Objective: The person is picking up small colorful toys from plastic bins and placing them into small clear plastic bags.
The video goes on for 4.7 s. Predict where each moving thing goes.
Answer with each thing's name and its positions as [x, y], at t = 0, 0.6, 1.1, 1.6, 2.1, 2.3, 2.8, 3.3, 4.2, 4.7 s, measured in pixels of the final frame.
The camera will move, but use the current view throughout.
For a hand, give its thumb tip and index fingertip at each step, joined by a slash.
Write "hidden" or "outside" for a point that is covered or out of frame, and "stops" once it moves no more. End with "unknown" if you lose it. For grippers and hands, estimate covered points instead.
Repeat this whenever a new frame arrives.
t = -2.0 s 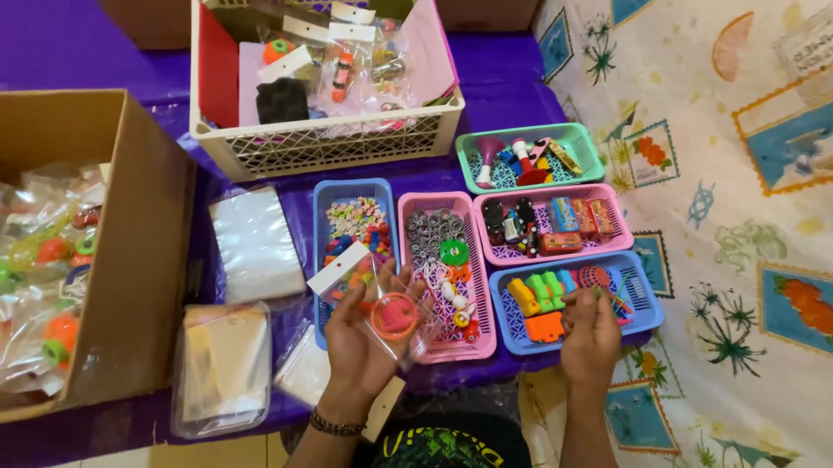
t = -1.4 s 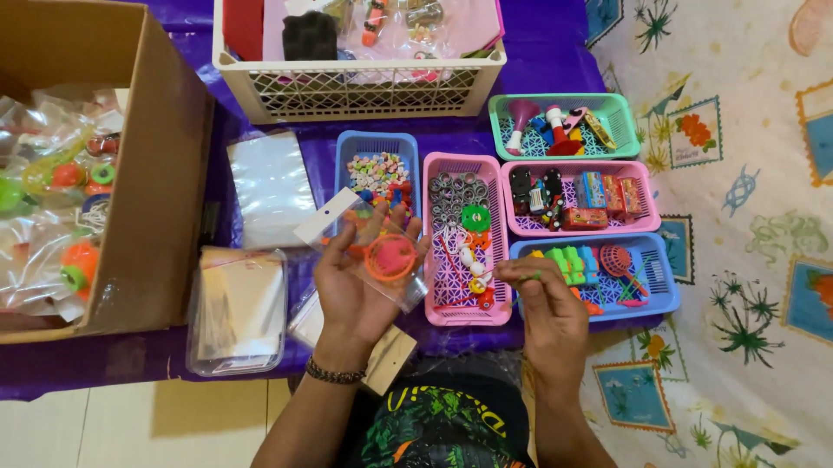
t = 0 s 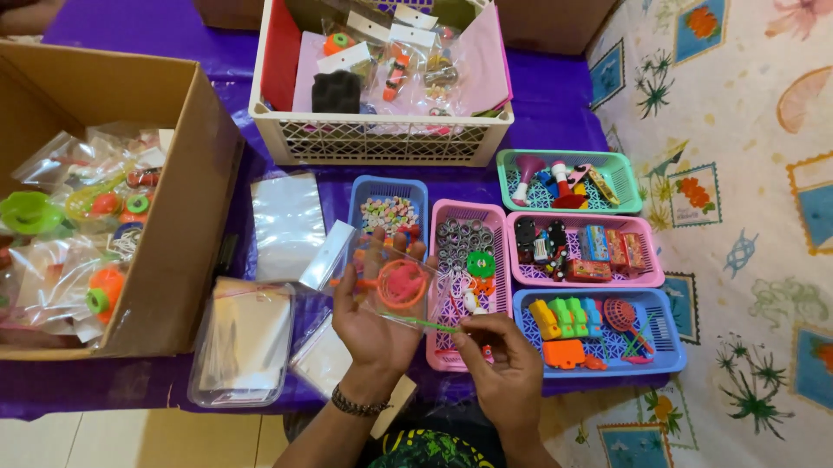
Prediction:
clear header bag with orange toy net and pink toy: [385, 279] [400, 290] [396, 283] [408, 291] [405, 287] [401, 287] [403, 282] [394, 281] [384, 282] [387, 283]
thin green plastic toy stick: [424, 324] [433, 312] [437, 328] [438, 323] [446, 331] [435, 336] [456, 326] [443, 326] [460, 326] [467, 330]
left hand: [351, 264]/[382, 233] [374, 275]/[400, 241] [370, 272]/[395, 233] [393, 279]/[416, 243] [383, 270]/[412, 240] [378, 272]/[403, 244] [378, 269]/[407, 238] [369, 268]/[393, 235] [359, 272]/[381, 234] [357, 276]/[380, 235]
right hand: [457, 336]/[462, 326] [448, 349]/[453, 344] [463, 343]/[468, 334] [456, 344]/[462, 336] [474, 344]/[477, 349] [464, 351]/[464, 345] [493, 335]/[496, 330] [470, 337]/[476, 335] [491, 340]/[494, 342] [495, 350]/[498, 348]

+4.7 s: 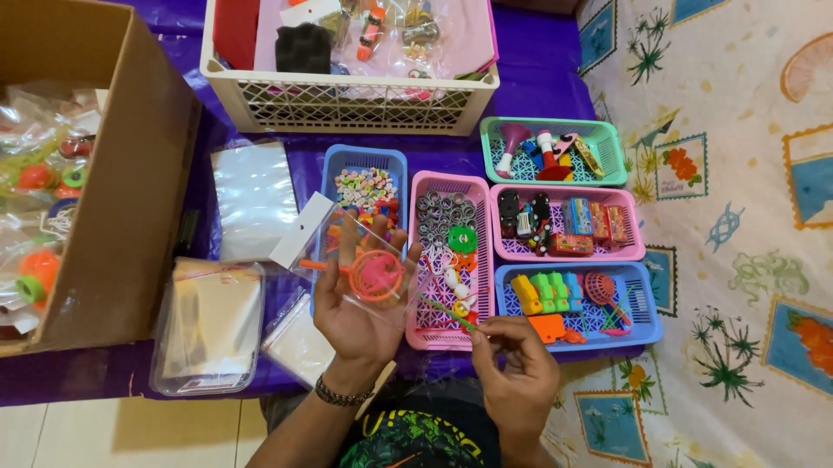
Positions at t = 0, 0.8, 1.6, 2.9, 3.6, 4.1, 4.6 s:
clear header bag with orange toy net and pink toy: [362, 265] [369, 272] [371, 271] [391, 277] [382, 282] [429, 285] [456, 286]
thin green plastic toy stick: [448, 313] [439, 321] [432, 311] [427, 278] [391, 262] [424, 257] hidden
left hand: [329, 259]/[354, 213] [339, 260]/[364, 212] [371, 262]/[363, 216] [375, 272]/[387, 228] [369, 272]/[381, 233] [327, 297]/[373, 227] [456, 295]/[452, 266]
right hand: [476, 333]/[480, 331] [469, 344]/[471, 342] [448, 340]/[453, 344] [453, 309]/[461, 311] [452, 321]/[444, 296] [489, 280]/[487, 272] [527, 296]/[528, 213]

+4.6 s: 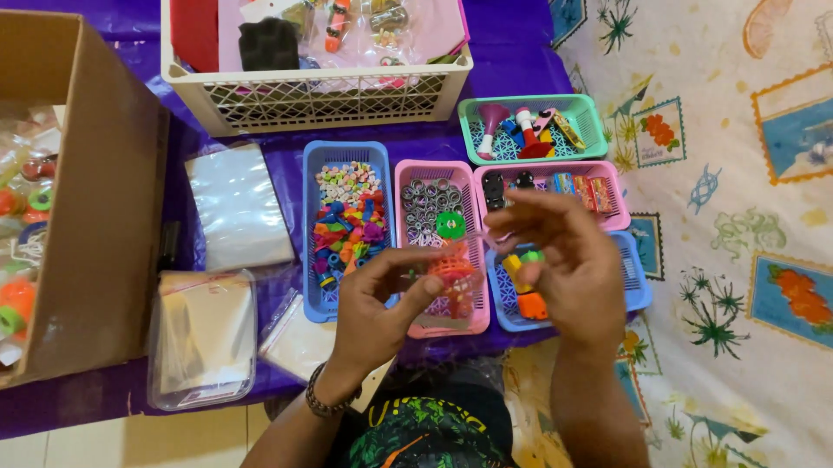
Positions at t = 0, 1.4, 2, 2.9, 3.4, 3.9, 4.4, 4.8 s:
clear header bag with orange toy net and pink toy: [446, 276] [452, 289] [451, 292] [445, 309] [445, 319] [443, 314] [429, 306] [411, 283]
left hand: [447, 283]/[441, 255] [452, 258]/[461, 239] [449, 259]/[453, 257] [446, 269]/[446, 269] [453, 282]/[452, 278] [449, 281]/[447, 273] [432, 273]/[434, 265] [398, 256]/[403, 246]
right hand: [516, 280]/[512, 196] [478, 250]/[471, 265] [482, 253]/[469, 253] [467, 257]/[471, 251] [469, 251]/[466, 256] [457, 273]/[452, 273] [521, 243]/[525, 247] [446, 387]/[417, 378]

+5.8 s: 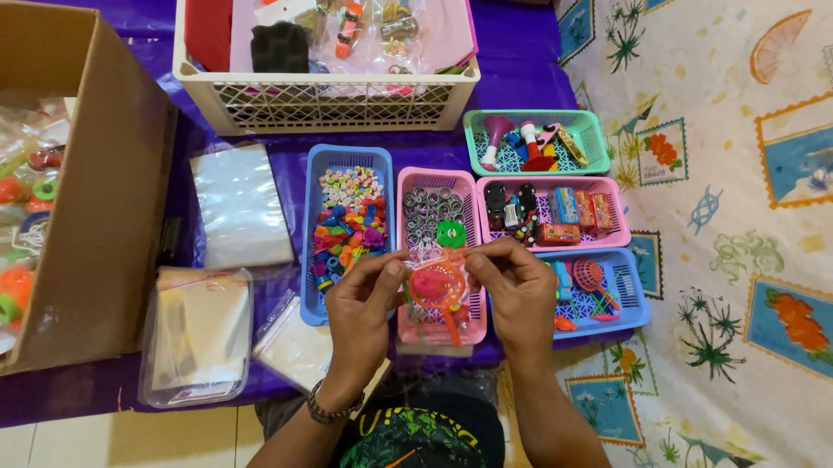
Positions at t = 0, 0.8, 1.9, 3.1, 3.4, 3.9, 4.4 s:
clear header bag with orange toy net and pink toy: [436, 296] [445, 310] [453, 333] [448, 300] [443, 301] [427, 317] [412, 315]
thin green plastic toy stick: [411, 303] [422, 319] [432, 348] hidden hidden hidden [401, 344]
left hand: [399, 261]/[406, 251] [409, 266]/[415, 257] [435, 302]/[423, 303] [416, 286]/[433, 256] [409, 285]/[430, 257] [416, 289]/[426, 264] [382, 276]/[416, 266]
right hand: [471, 256]/[469, 256] [478, 262]/[477, 254] [535, 283]/[518, 293] [470, 275]/[468, 250] [461, 271]/[467, 272] [421, 278]/[430, 274] [436, 267]/[429, 260]

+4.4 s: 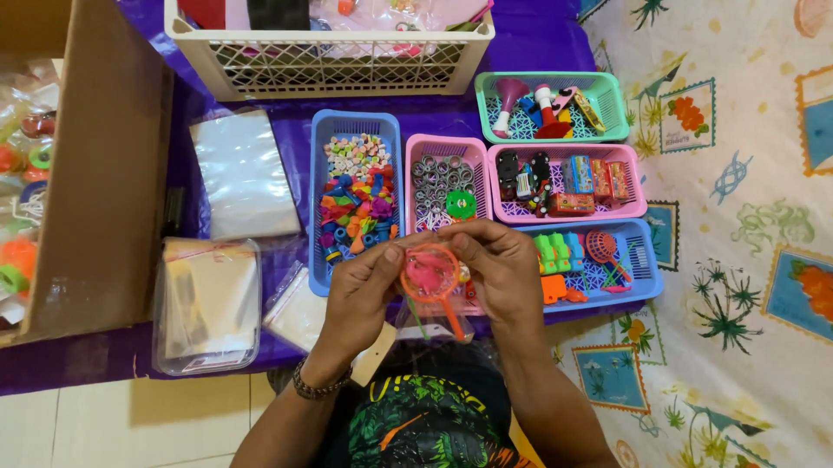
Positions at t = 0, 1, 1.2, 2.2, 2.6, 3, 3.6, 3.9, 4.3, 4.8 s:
clear header bag with orange toy net and pink toy: [431, 285] [439, 284] [438, 273] [374, 272] [236, 270] [79, 281] outside stops
thin green plastic toy stick: [415, 315] hidden hidden [361, 302] hidden hidden hidden hidden hidden hidden
left hand: [396, 246]/[430, 235] [425, 259]/[423, 229] [428, 257]/[420, 235] [333, 244]/[353, 242] [171, 265]/[187, 266] outside [18, 303]/outside outside [126, 345]/[124, 330] [399, 347]/[388, 341]
right hand: [451, 237]/[443, 229] [457, 240]/[448, 234] [419, 260]/[437, 224] [394, 216]/[378, 216] [256, 294]/[245, 253] [122, 285]/[100, 252] outside outside [237, 283]/[223, 272] [432, 318]/[425, 308]

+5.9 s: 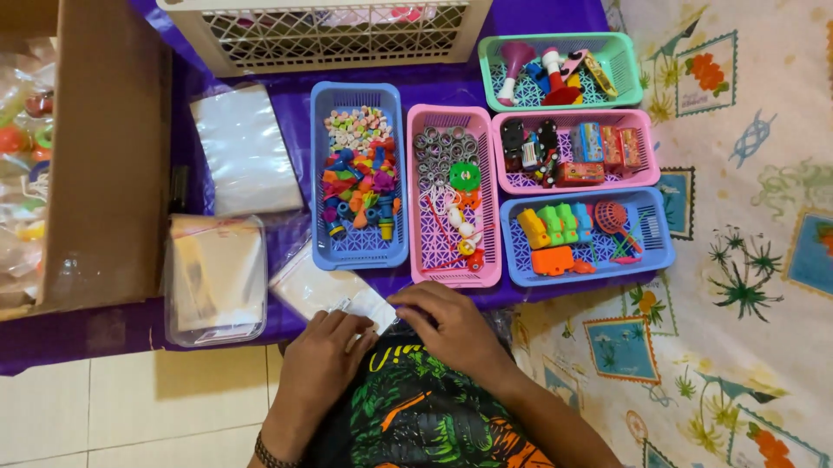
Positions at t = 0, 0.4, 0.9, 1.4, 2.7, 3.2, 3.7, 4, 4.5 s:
small empty clear plastic bag: hidden hidden hidden [222, 271] [373, 274] [378, 259] [407, 295] [412, 294] [420, 282]
left hand: [375, 335]/[366, 328] [391, 328]/[377, 320] [445, 328]/[424, 318] [227, 283]/[213, 263] [365, 261]/[369, 260] [381, 246]/[379, 250] [402, 251]/[400, 256] [411, 251]/[408, 253] [417, 266]/[415, 257]
right hand: [399, 312]/[389, 300] [395, 309]/[386, 298] [408, 266]/[400, 253] [312, 262]/[302, 254] [372, 236]/[381, 205] [389, 230]/[397, 192] [404, 232]/[402, 212] [412, 222]/[407, 213] [409, 241]/[411, 218]

